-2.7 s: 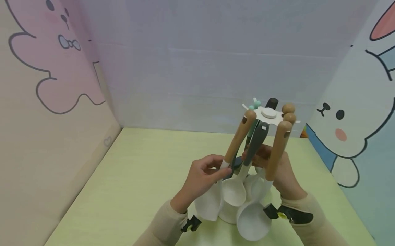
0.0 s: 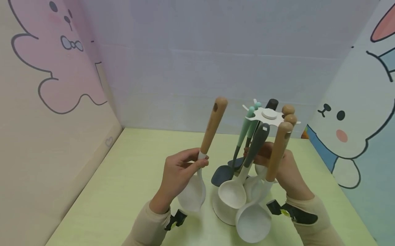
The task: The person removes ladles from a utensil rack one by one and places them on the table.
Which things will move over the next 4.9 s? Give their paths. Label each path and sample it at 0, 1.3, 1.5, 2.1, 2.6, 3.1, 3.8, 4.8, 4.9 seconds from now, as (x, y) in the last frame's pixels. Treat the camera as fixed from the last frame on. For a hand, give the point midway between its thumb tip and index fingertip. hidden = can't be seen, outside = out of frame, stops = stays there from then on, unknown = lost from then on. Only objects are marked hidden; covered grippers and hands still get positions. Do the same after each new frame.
white ladle with wooden handle: (202, 156) (165, 147) (162, 148) (152, 152) (141, 154) (134, 159) (125, 163) (122, 168) (122, 168)
left hand: (205, 159) (168, 146) (165, 148) (155, 152) (144, 152) (137, 156) (128, 161) (124, 166) (124, 167)
right hand: (250, 151) (298, 143) (304, 137) (292, 119) (286, 113) (283, 116) stops

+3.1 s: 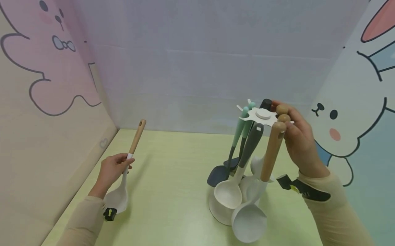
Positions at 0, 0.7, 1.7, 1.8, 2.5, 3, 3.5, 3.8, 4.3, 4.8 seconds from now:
white ladle with wooden handle: (128, 161) (120, 166) (117, 170) (117, 171) (118, 174) (119, 176) stops
left hand: (132, 158) (123, 163) (119, 168) (119, 168) (120, 171) (122, 172) (123, 172) (123, 173) (122, 172) (125, 154)

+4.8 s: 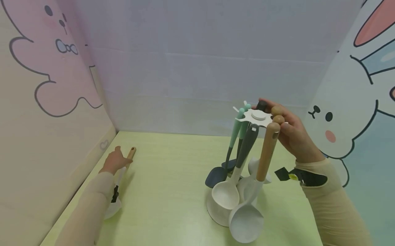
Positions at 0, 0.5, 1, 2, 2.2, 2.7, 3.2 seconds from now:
left hand: (125, 155) (169, 125) (212, 139) (246, 152) (246, 153) (244, 157) (243, 157)
right hand: (276, 122) (269, 112) stops

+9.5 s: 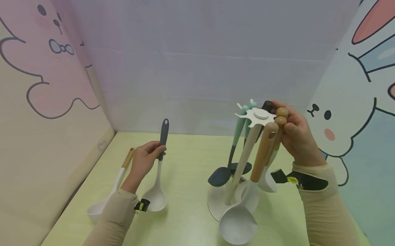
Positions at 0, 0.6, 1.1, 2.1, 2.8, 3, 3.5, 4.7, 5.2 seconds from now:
white ladle with gray handle: (160, 165) (149, 169) (146, 172) (140, 179) (138, 182) (138, 182) (137, 183) (136, 186) (136, 187)
left hand: (164, 146) (153, 148) (150, 151) (146, 159) (145, 163) (145, 163) (144, 165) (141, 170) (140, 172)

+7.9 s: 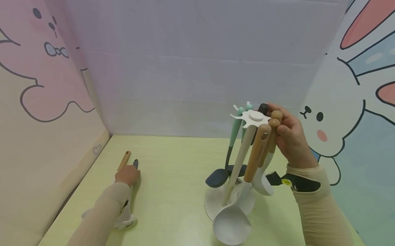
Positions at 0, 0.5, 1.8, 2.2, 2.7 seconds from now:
left hand: (134, 174) (152, 158) (221, 158) (238, 164) (245, 165)

